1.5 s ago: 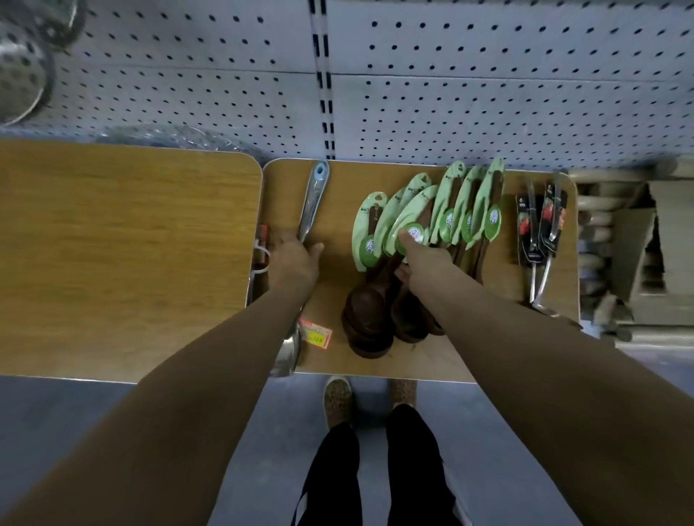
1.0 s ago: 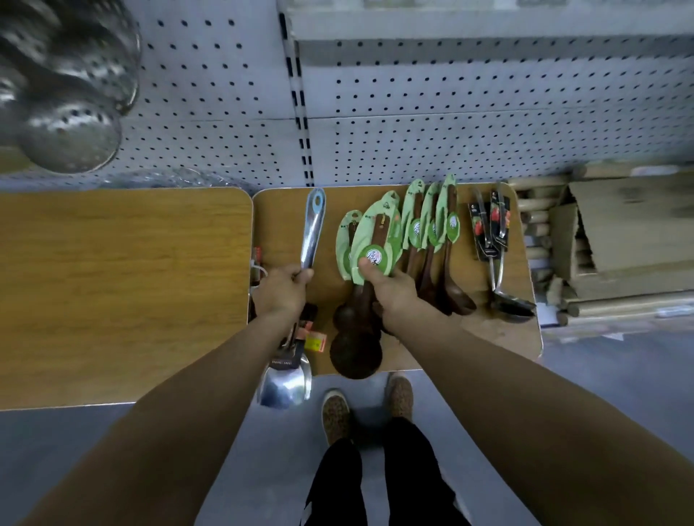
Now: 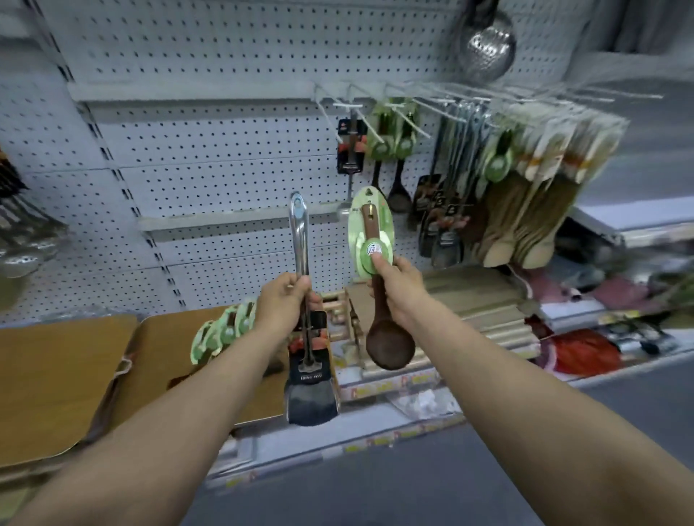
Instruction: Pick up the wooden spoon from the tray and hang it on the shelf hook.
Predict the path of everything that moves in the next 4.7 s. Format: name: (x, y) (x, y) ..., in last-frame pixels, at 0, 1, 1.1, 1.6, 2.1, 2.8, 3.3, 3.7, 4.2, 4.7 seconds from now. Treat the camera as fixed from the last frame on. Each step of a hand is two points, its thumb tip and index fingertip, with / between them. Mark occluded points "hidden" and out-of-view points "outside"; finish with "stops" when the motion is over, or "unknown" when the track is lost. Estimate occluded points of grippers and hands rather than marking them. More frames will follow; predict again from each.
steel spatula: (306, 309) (482, 240) (486, 235) (481, 223) (478, 223) (462, 208) (465, 187) stops
wooden spoon with green card: (378, 280) (530, 228) (536, 220) (521, 207) (519, 207) (525, 211) (483, 230) (450, 223) (442, 209) (431, 204)
left hand: (303, 277)/(309, 289) (497, 210)/(501, 220) (499, 205)/(503, 215) (497, 198)/(499, 208) (492, 199)/(496, 207) (478, 188)/(473, 196) (500, 161)/(494, 168) (462, 161)/(460, 163) (459, 150)/(454, 151) (446, 145)/(442, 145)
right hand: (372, 256)/(374, 262) (548, 195)/(540, 205) (555, 186)/(543, 196) (546, 176)/(534, 184) (544, 176)/(534, 183) (555, 177)/(540, 184) (505, 200)/(495, 208) (465, 195)/(461, 199) (455, 185)/(449, 187) (442, 177)/(437, 184)

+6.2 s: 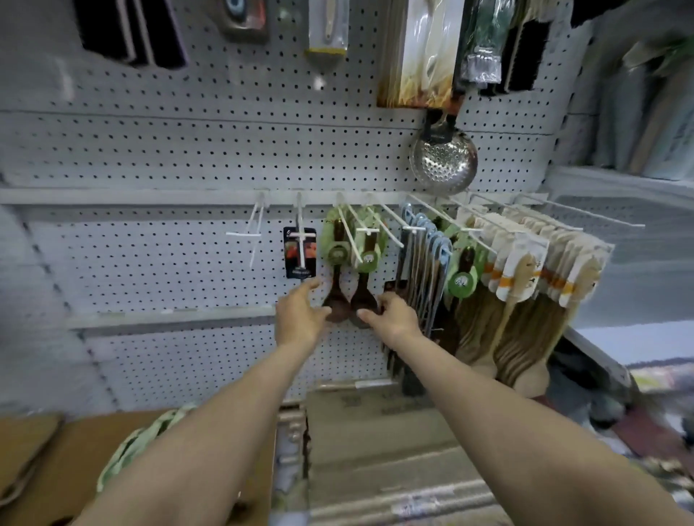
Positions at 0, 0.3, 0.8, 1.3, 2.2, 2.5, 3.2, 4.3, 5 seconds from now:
wooden spoon with green card: hidden hidden (197, 460) (197, 460) (203, 453) (187, 454) (174, 443) (454, 384) (419, 348)
wooden spoon with green card: hidden hidden (171, 465) (171, 465) (169, 461) (170, 465) (112, 474) (369, 430) (366, 398)
left hand: (331, 307)/(318, 282) (248, 347)/(222, 319) (56, 370)/(35, 344) (95, 429)/(84, 420) (184, 446)/(176, 459) (169, 446)/(178, 457) (113, 448)/(124, 454) (369, 402)/(374, 406) (365, 373)/(372, 374)
right hand: (358, 309)/(377, 297) (288, 339)/(302, 320) (96, 350)/(137, 330) (139, 423)/(167, 420) (199, 434)/(199, 451) (181, 437)/(181, 454) (175, 420)/(176, 431) (446, 360)/(440, 363) (413, 329)/(407, 328)

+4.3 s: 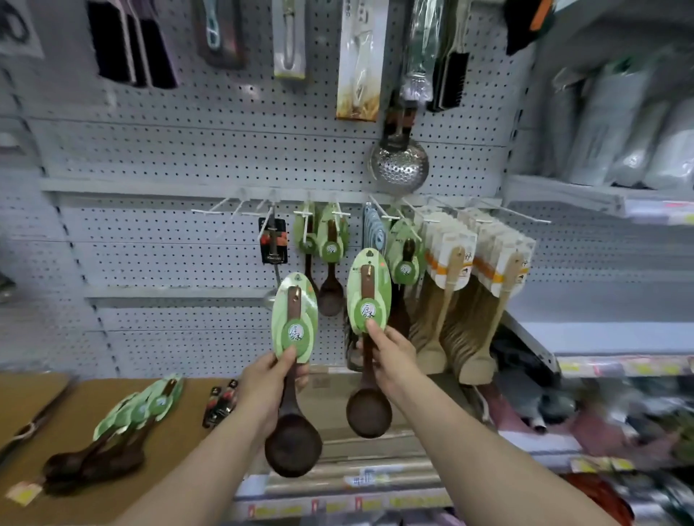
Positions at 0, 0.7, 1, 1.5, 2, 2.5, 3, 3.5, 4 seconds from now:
wooden spoon with green card: (368, 343) (346, 315) (344, 307) (330, 281) (331, 236) hidden hidden hidden hidden
wooden spoon with green card: (292, 372) (292, 347) (289, 334) (298, 328) (320, 321) (341, 312) (336, 306) (331, 285) (329, 281)
left hand: (294, 350)/(300, 355) (293, 328)/(302, 331) (290, 316)/(297, 318) (300, 317)/(307, 314) (322, 306)/(328, 307) (343, 297)/(351, 299) (337, 293)/(345, 295) (332, 278)/(338, 276) (330, 272)/(332, 274)
right hand: (363, 323)/(361, 327) (342, 299)/(340, 300) (339, 290)/(338, 292) (325, 269)/(325, 275) (344, 263)/(332, 273) (353, 256)/(348, 269) (348, 254)/(343, 263) (343, 243)/(338, 247) (341, 241)/(339, 247)

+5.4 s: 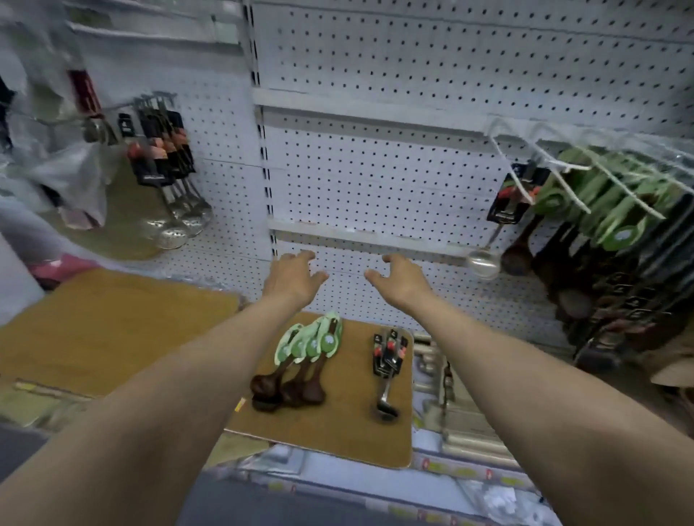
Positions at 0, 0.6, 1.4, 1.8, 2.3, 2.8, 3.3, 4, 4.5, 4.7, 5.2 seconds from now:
wooden spoon with green card: (322, 359) (322, 359) (327, 356) (325, 371) (390, 361) (530, 359) outside (640, 318) (576, 261) (575, 261) (661, 205)
wooden spoon with green card: (307, 361) (307, 361) (308, 364) (296, 381) (328, 381) (432, 357) (580, 374) (573, 339) (545, 322) (546, 317) (592, 324)
left hand: (329, 270)/(312, 255) (305, 343)/(297, 352) (310, 350)/(310, 359) (287, 359)/(295, 369) (321, 349)/(334, 359) (447, 326)/(446, 333) (605, 349)/(593, 345) (596, 314)/(589, 313) (566, 297)/(562, 298) (567, 292)/(564, 293) (619, 304)/(614, 302)
right hand: (365, 268)/(387, 258) (329, 334)/(341, 342) (322, 342)/(333, 346) (321, 350)/(336, 355) (385, 322)/(402, 329) (528, 303)/(542, 306) outside/(693, 308) (631, 278)/(629, 273) (581, 226)/(582, 232) (580, 225)/(576, 236) (671, 235)/(640, 243)

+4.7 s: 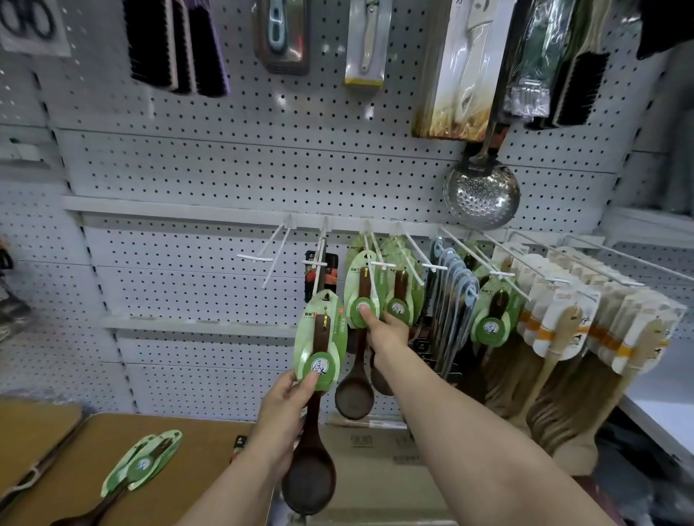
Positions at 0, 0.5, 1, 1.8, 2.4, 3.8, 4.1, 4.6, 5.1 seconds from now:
wooden spoon with green card: (361, 336) (369, 284) (369, 284) hidden hidden hidden hidden hidden hidden
wooden spoon with green card: (314, 400) (348, 403) (371, 406) (362, 353) (358, 329) stops
left hand: (317, 372)/(323, 372) (352, 380)/(355, 377) (374, 379)/(378, 376) (365, 332)/(368, 331) (345, 341)/(330, 330) (77, 393)/(79, 386) (85, 448)/(79, 450) (106, 467)/(97, 477) (119, 465)/(106, 480)
right hand: (355, 303)/(372, 311) (383, 309)/(373, 318) (380, 330)/(390, 330) (363, 287)/(378, 296) (371, 305)/(391, 309) (117, 383)/(155, 374) (130, 432)/(158, 435) (133, 467)/(143, 476) (135, 470)/(149, 475)

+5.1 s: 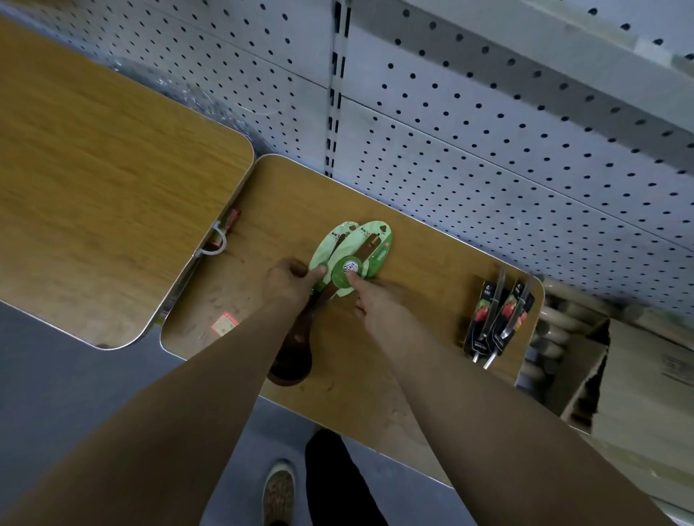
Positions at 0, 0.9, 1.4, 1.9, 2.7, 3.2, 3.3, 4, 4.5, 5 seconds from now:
wooden spoon with green card: (335, 287) (335, 300) (378, 386) outside hidden hidden hidden hidden hidden hidden
wooden spoon with green card: (316, 295) (308, 315) (286, 423) outside hidden hidden hidden hidden hidden hidden
left hand: (325, 264)/(307, 272) (303, 284)/(293, 295) (305, 368)/(279, 373) unknown
right hand: (342, 272)/(356, 281) (316, 276)/(330, 282) (366, 347)/(377, 340) unknown

